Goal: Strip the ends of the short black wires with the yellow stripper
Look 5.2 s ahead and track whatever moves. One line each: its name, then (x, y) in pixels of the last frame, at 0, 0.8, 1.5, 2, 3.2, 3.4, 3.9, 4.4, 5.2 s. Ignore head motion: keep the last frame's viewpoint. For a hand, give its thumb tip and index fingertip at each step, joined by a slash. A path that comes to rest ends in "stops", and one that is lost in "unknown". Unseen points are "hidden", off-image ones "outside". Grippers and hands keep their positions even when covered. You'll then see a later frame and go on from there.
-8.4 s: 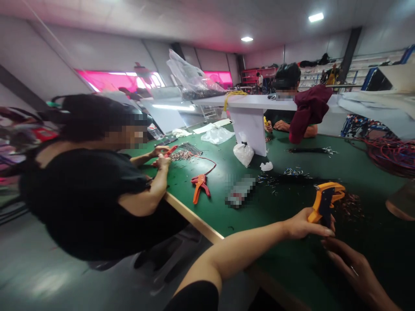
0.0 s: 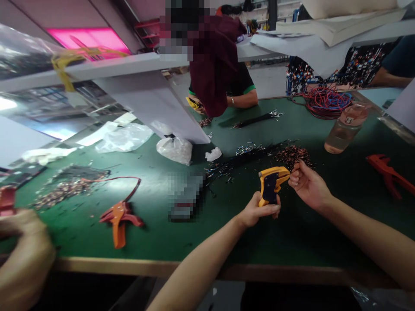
yellow wire stripper: (270, 185) (264, 178) (265, 178) (266, 177) (265, 177) (270, 183) (270, 182) (270, 184) (256, 173)
short black wire: (297, 168) (305, 174) (294, 190) (293, 196) (310, 169) (305, 164) (296, 166) (297, 167) (299, 168)
left hand: (280, 208)/(276, 208) (275, 204)/(280, 189) (277, 202)/(279, 196) (277, 201)/(278, 195) (275, 202)/(279, 195) (276, 210)/(284, 197) (276, 211)/(283, 200) (279, 209)/(279, 206) (270, 197)/(276, 184)
right hand: (301, 161)/(296, 168) (295, 170)/(288, 175) (282, 190)/(274, 189) (282, 192)/(273, 193) (302, 167)/(293, 173) (304, 159)/(298, 167) (298, 162)/(293, 170) (297, 162)/(293, 172) (293, 165)/(289, 172)

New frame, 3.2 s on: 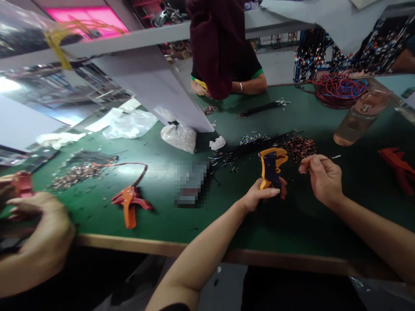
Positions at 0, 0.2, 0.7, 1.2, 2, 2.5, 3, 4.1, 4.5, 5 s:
yellow wire stripper: (270, 168) (276, 173) (275, 173) (275, 175) (261, 162) (268, 161) (262, 160) (269, 167) stops
short black wire: (320, 160) (315, 154) (304, 157) (305, 157) (307, 159) (303, 165) (303, 169) (296, 182) (298, 182) (311, 156)
left hand: (280, 193)/(284, 186) (281, 200)/(289, 188) (281, 202)/(288, 191) (285, 200)/(284, 197) (275, 188)/(282, 175) (278, 188)/(283, 176) (274, 184)/(280, 169) (280, 190)/(282, 184) (282, 187)/(275, 189) (278, 194)/(284, 185)
right hand: (311, 157)/(300, 164) (313, 149)/(306, 158) (307, 153)/(301, 161) (306, 153)/(301, 163) (301, 156)/(295, 163) (294, 167)/(292, 167) (296, 169)/(294, 172) (286, 177)/(284, 181) (286, 177)/(283, 180) (303, 156)/(299, 160)

